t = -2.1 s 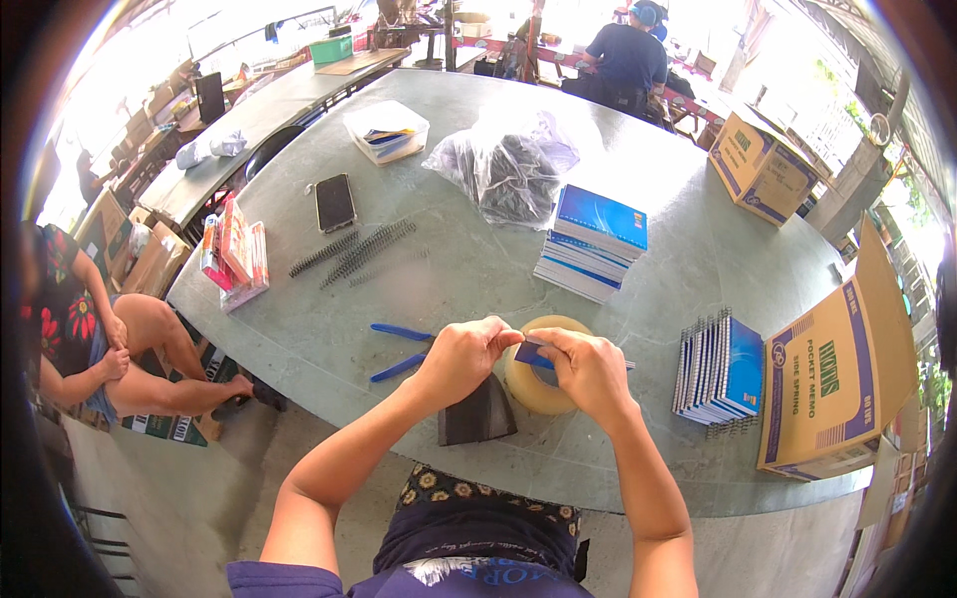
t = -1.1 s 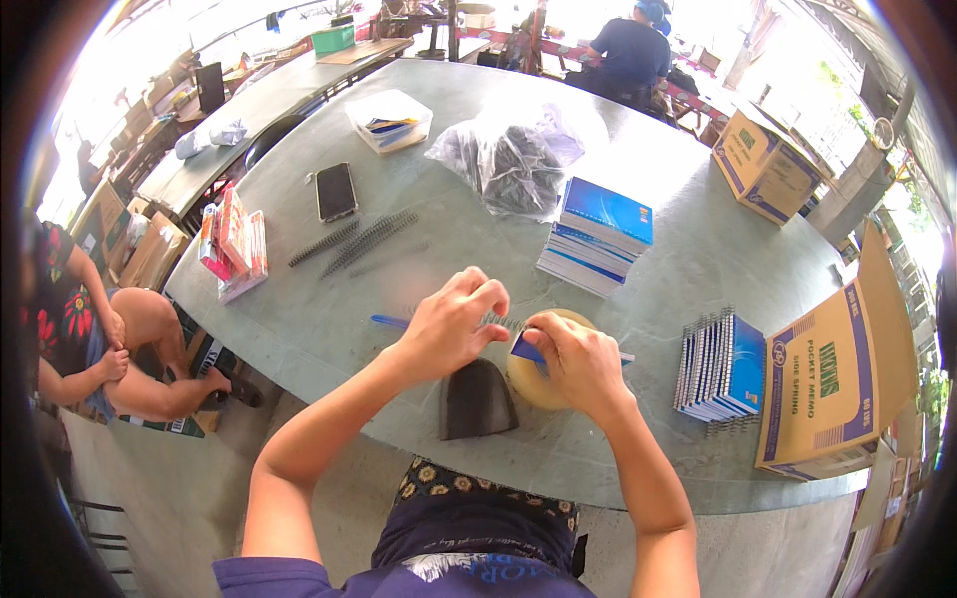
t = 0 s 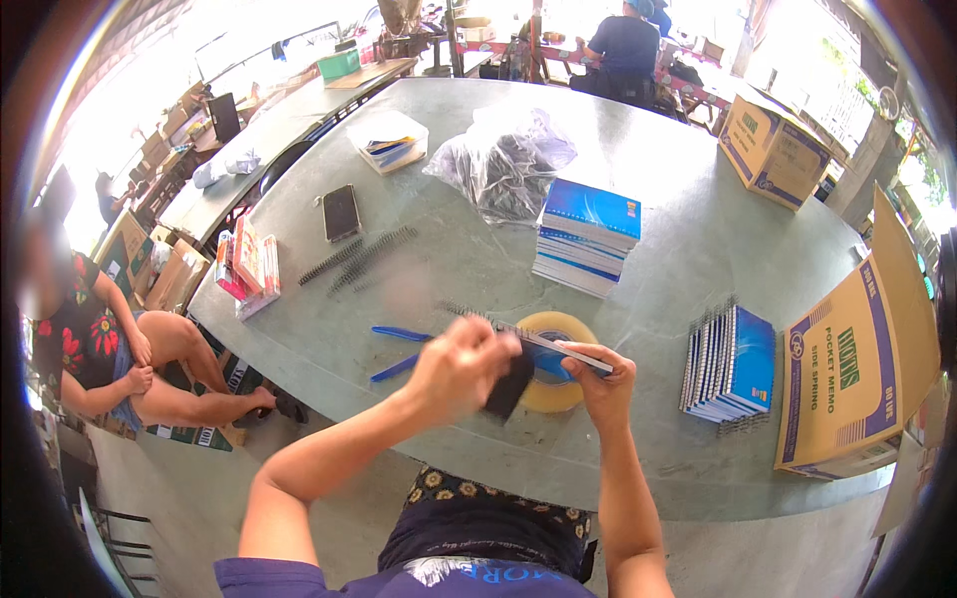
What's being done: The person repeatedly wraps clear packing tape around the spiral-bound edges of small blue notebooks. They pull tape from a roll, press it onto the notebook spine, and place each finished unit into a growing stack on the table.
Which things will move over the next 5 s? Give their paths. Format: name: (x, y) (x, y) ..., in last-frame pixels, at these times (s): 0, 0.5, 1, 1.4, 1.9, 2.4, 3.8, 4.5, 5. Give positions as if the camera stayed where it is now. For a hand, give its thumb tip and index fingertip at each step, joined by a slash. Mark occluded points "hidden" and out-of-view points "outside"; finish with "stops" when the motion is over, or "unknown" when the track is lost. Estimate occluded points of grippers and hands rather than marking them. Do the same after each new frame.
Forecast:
black curved rubber pad: (508, 384) (492, 423) (492, 423) (492, 423) (500, 381) (521, 362) (500, 430) stops
small blue notebook: (559, 357) (556, 362) (549, 363) (550, 363) (552, 363) (564, 367) (555, 358) (581, 378) (531, 355)
black spiral binding coil: (501, 324) (511, 341) (511, 340) (521, 342) (523, 341) (553, 352) (536, 331) (591, 371) (519, 340)
left hand: (497, 362)/(511, 344) (494, 353)/(490, 330) (493, 345)/(488, 326) (499, 355)/(486, 332) (487, 361)/(498, 347) (503, 341)/(518, 320) (538, 389)/(544, 360) (586, 386)/(590, 359) (597, 394)/(611, 381)
right hand: (562, 361)/(565, 346) (569, 366)/(572, 352) (571, 358)/(569, 351) (575, 352)/(571, 351) (576, 353)/(571, 353) (571, 359)/(568, 353) (568, 374)/(564, 347) (586, 385)/(593, 372) (589, 386)/(596, 375)

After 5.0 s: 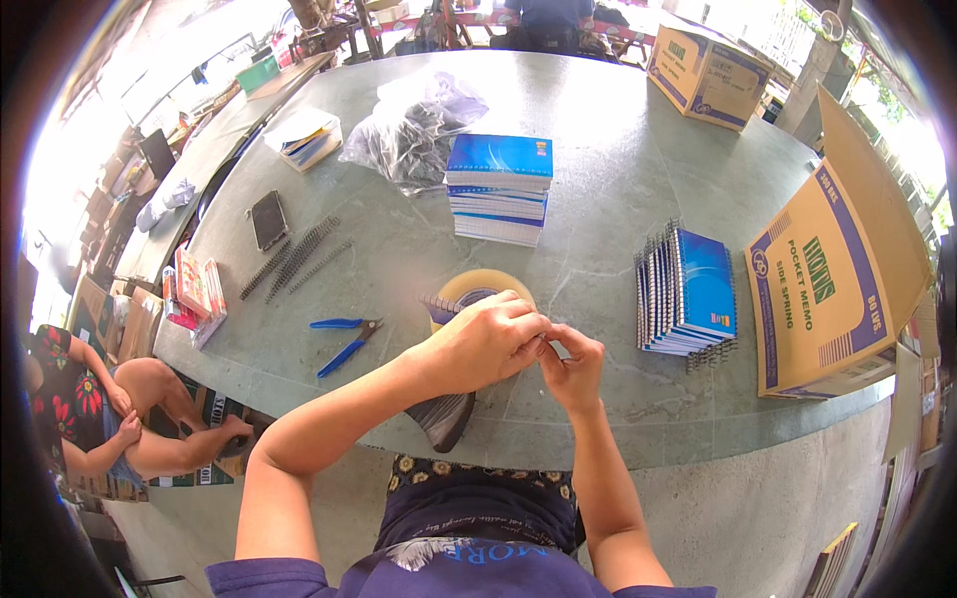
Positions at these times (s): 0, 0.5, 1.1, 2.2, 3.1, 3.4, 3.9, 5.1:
black curved rubber pad: (444, 417) (444, 417) (444, 417) (444, 417) (444, 417) (444, 417) (444, 417) (417, 363)
small blue notebook: (455, 318) (523, 315) (724, 282) (714, 281) stops
small blue notebook: (499, 155) (499, 155) (499, 155) (495, 157) (463, 312) (461, 315) (454, 318) (495, 318)
black spiral binding coil: (443, 305) (521, 287) (693, 259) hidden hidden hidden hidden hidden
left hand: (534, 347)/(545, 331) (488, 277)/(495, 240) (705, 327)/(720, 296) (491, 247)/(493, 234) (410, 310)/(411, 294) (426, 323)/(423, 302) (425, 306)/(423, 293) (410, 350)/(400, 317)
right hand: (529, 340)/(535, 328) (562, 322)/(564, 318) (745, 292)/(740, 276) (545, 272)/(553, 236) (472, 305)/(472, 292) (467, 302)/(466, 292) (463, 307)/(463, 301) (513, 313)/(518, 297)

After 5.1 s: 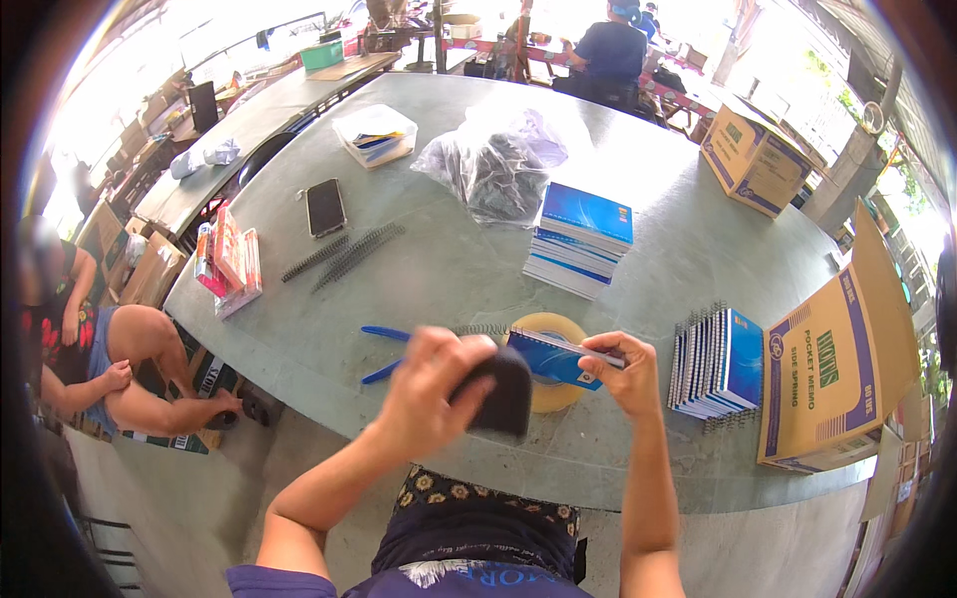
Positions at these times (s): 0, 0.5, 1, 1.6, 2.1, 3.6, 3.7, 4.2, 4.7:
black curved rubber pad: (501, 393) (506, 372) (527, 361) (553, 382) (519, 452) stops
black spiral binding coil: (481, 329) (526, 334) (558, 349) (569, 361) (502, 344) (539, 356) (540, 356) (552, 358) (559, 353)
left hand: (483, 378)/(488, 346) (488, 349)/(496, 327) (513, 354)/(526, 335) (542, 361)/(560, 342) (545, 371)/(553, 352) (536, 365)/(545, 332) (540, 364)/(546, 332) (552, 364)/(558, 340) (551, 367)/(559, 337)
right hand: (576, 358)/(581, 344) (571, 352)/(574, 345) (559, 362)/(562, 353) (554, 377)/(551, 349) (557, 367)/(556, 349) (545, 369)/(545, 348) (549, 370)/(549, 349) (570, 367)/(579, 346) (575, 365)/(574, 348)

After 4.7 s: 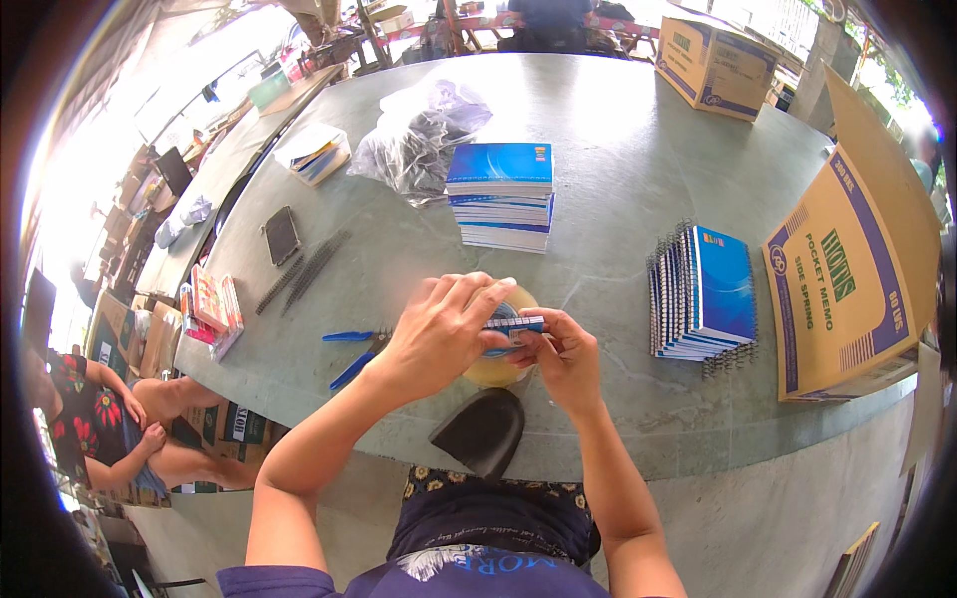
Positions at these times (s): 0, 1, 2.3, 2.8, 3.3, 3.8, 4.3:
small blue notebook: (502, 333) (513, 332) (721, 274) stops
small blue notebook: (501, 163) (501, 163) (501, 163) (498, 166) (495, 319) (469, 323) (472, 326)
black spiral binding coil: (499, 321) (513, 319) (690, 271) hidden hidden hidden hidden
black spiral binding coil: hidden hidden hidden hidden hidden (344, 253) (431, 312)
left hand: (492, 339)/(491, 306) (520, 333)/(520, 315) (483, 238)/(489, 230) (471, 208)/(475, 198) (380, 261)/(390, 258) (351, 265)/(344, 258) (432, 327)/(435, 299)
right hand: (523, 331)/(521, 313) (523, 332)/(523, 326) (711, 330)/(707, 309) (709, 319)/(721, 292) (512, 319)/(518, 304) (481, 313)/(481, 302) (486, 313)/(481, 305)

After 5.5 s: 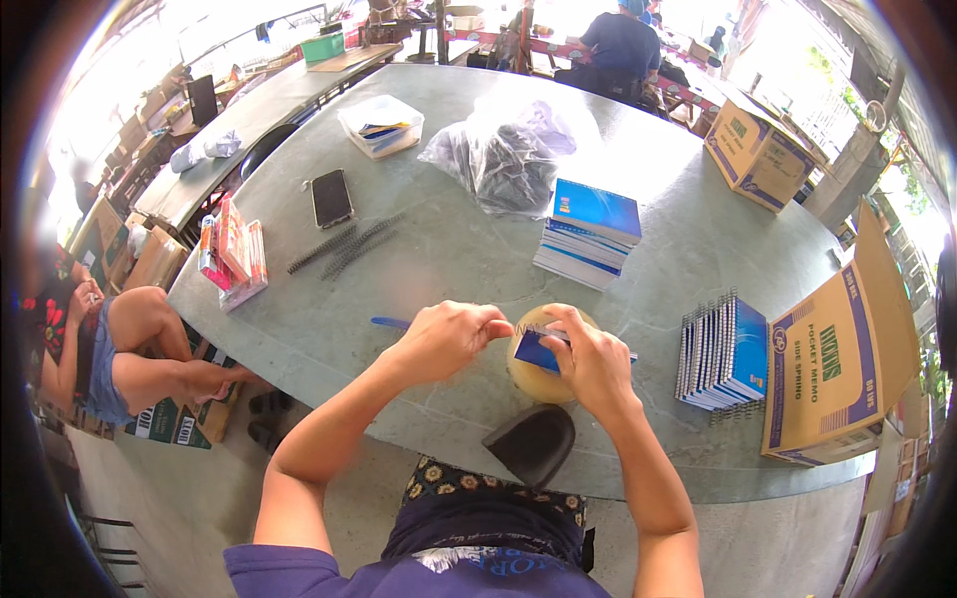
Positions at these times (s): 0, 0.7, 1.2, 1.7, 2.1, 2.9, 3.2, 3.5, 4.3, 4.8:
black curved rubber pad: (532, 444) (527, 463) (524, 392) (532, 402) (548, 357) (517, 446) stops
small blue notebook: (544, 350) (563, 354) (562, 356) (568, 357) (580, 363) (585, 357) (572, 359) (529, 336) (586, 346) (789, 318)
black spiral binding coil: (513, 327) (485, 324) (481, 312) (499, 333) (567, 354) (575, 351) (515, 323) (512, 323) (571, 321) (658, 325)
left hand: (509, 333)/(510, 316) (527, 453)/(556, 406) (505, 367)/(524, 345) (528, 354)/(540, 338) (543, 355)/(555, 336) (567, 380)/(580, 356) (586, 368)/(598, 350) (599, 376)/(609, 361) (559, 316)/(555, 254) (753, 358)/(776, 342)
right hand: (546, 335)/(550, 318) (579, 356)/(581, 341) (578, 354)/(579, 344) (569, 359)/(570, 344) (564, 373)/(560, 350) (578, 369)/(577, 344) (577, 372)/(578, 357) (582, 375)/(582, 360) (598, 362)/(599, 351) (819, 371)/(816, 353)

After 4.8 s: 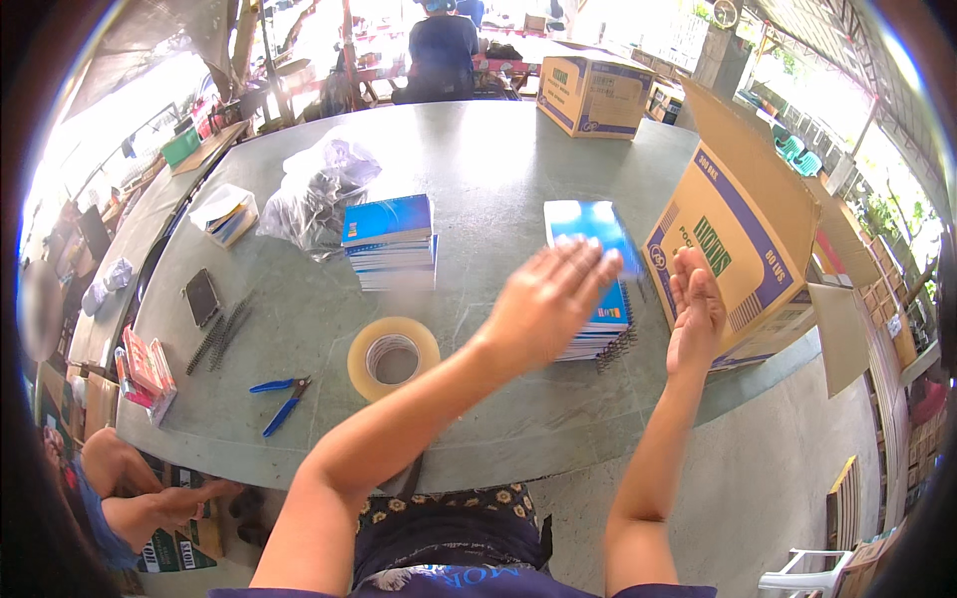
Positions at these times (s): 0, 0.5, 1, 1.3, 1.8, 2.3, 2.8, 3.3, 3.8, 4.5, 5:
small blue notebook: (592, 236) (584, 274) (594, 273) stops
small blue notebook: (387, 220) (387, 220) (396, 218) (397, 223) (429, 330) (371, 369) (363, 365) (362, 368) (360, 372) (358, 378) (354, 383)
black spiral binding coil: (470, 303) (552, 276) hidden hidden hidden hidden hidden hidden hidden hidden hidden
black spiral binding coil: hidden hidden hidden hidden hidden (251, 318) (267, 362) (329, 370) (313, 432) (330, 370) (317, 364)
left hand: (578, 294)/(600, 266) (549, 286)/(548, 268) (384, 231)/(381, 224) (371, 254)/(376, 246) (334, 341)/(338, 328) (251, 334)/(246, 334) (283, 340)/(281, 328) (338, 372)/(335, 364) (322, 352)/(333, 383) (327, 380)/(324, 372) (327, 362)/(324, 353)
right hand: (685, 272)/(679, 255) (616, 274)/(618, 259) (682, 302)/(681, 274) (569, 321)/(567, 293) (433, 319)/(442, 311) (381, 360)/(382, 350) (363, 353)/(365, 342) (366, 356)/(355, 346) (369, 361)/(353, 353) (365, 364)/(354, 356) (346, 369)/(346, 350)

